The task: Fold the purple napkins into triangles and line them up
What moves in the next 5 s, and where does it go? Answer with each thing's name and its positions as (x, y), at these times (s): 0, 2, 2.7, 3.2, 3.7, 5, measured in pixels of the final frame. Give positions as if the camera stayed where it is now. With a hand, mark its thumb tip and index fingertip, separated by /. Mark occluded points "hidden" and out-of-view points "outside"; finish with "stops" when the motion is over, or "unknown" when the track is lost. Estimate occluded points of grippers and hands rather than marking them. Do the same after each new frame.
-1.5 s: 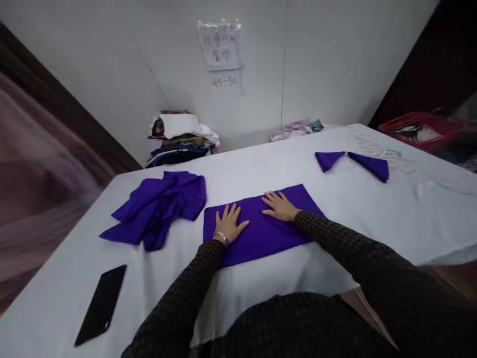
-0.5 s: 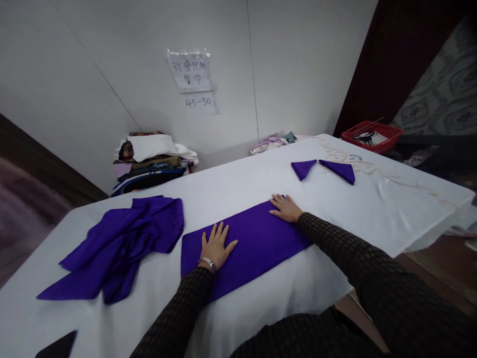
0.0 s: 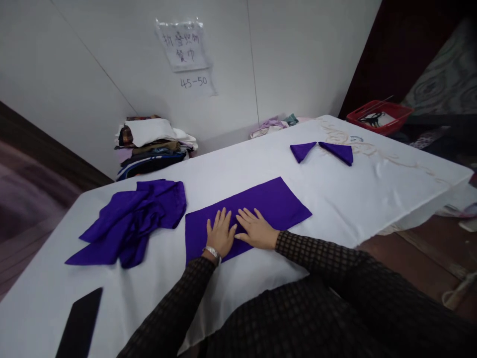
left hand: (234, 224)/(231, 212) (210, 251)/(200, 238) (226, 240)/(218, 228) (217, 228)/(209, 219) (211, 221)/(200, 214) (208, 220)/(198, 212)

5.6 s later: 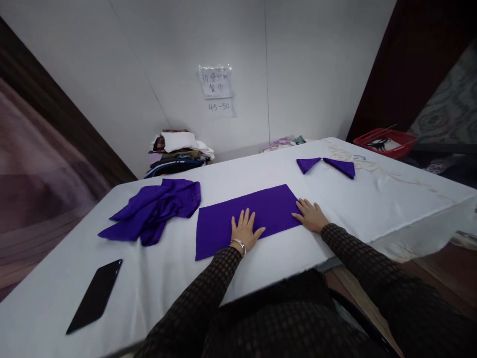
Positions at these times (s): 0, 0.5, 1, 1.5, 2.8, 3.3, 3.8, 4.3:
left hand: (262, 227)/(252, 213) (200, 249)/(184, 240) (235, 234)/(229, 222) (234, 234)/(228, 223) (212, 230)/(202, 222) (224, 213)/(216, 208) unknown
right hand: (293, 213)/(295, 202) (298, 216)/(296, 206) (229, 227)/(233, 214) (291, 211)/(294, 200) unknown

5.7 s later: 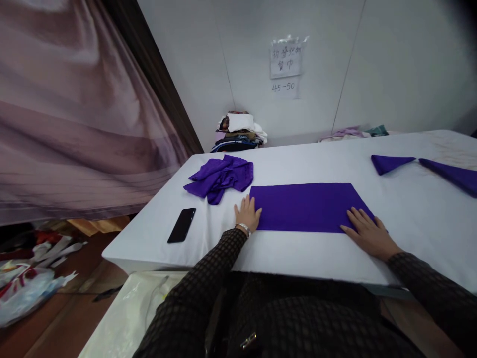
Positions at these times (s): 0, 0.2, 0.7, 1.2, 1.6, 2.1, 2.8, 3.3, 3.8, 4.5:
left hand: (261, 209)/(254, 199) (274, 203)/(267, 194) (269, 198)/(258, 191) (267, 198)/(257, 190) unknown
right hand: (345, 229)/(345, 214) (345, 229)/(345, 215) (299, 205)/(301, 191) (332, 187)/(336, 180) (307, 215)/(306, 199) (377, 219)/(383, 207) (336, 212)/(336, 202) (365, 214)/(367, 205) (357, 207)/(359, 197) (346, 189)/(348, 189)

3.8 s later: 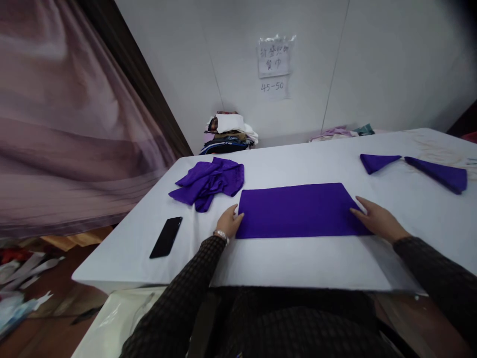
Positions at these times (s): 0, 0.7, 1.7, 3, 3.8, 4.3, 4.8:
purple rectangular napkin: (296, 210) (289, 213) (289, 212) (285, 208) (287, 209) (285, 211) (283, 153)
left hand: (242, 214)/(237, 205) (246, 193)/(242, 195) (246, 192)/(243, 196) unknown
right hand: (350, 209)/(351, 198) (337, 190)/(339, 189) (335, 185)/(334, 178) (332, 178)/(330, 167) (336, 174)/(336, 171) (331, 180)/(329, 173) (352, 137)/(358, 131)

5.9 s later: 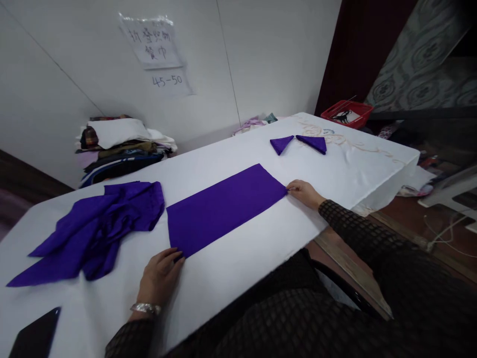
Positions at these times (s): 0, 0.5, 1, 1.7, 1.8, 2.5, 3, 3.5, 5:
left hand: (182, 258)/(182, 254) (217, 235)/(219, 232) (222, 234)/(223, 233) (218, 229)/(220, 231) (218, 229)/(220, 231) (222, 234)/(224, 236) (220, 238)/(222, 235) (196, 252)/(198, 247) (196, 207)/(187, 200)
right hand: (290, 191)/(286, 190) (264, 207)/(260, 208) (266, 205)/(263, 209) (259, 212)/(253, 209) (259, 208)/(253, 209) (267, 208)/(262, 211) (271, 209)/(265, 211) (287, 197)/(281, 197) (226, 197)/(225, 186)

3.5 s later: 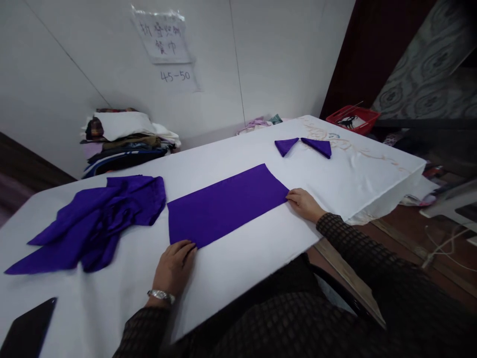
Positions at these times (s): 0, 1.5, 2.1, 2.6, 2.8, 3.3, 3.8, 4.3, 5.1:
purple rectangular napkin: (225, 206) (225, 204) (225, 204) (225, 204) (225, 204) (225, 204) (225, 204) (231, 198) (232, 198)
left hand: (195, 250)/(198, 245) (197, 205)/(188, 197) (196, 206)/(188, 198) (208, 200)/(202, 192) (214, 199)/(209, 192) (214, 199)/(208, 191) (217, 191)/(214, 186) (265, 178)/(270, 176) (267, 174)/(269, 177)
right hand: (289, 199)/(283, 199) (228, 196)/(227, 185) (249, 174)/(249, 167) (223, 196)/(222, 185) (217, 199)/(215, 189) (261, 164)/(260, 163) (285, 184)/(285, 187) (291, 194)/(291, 197) (289, 194)/(289, 197)

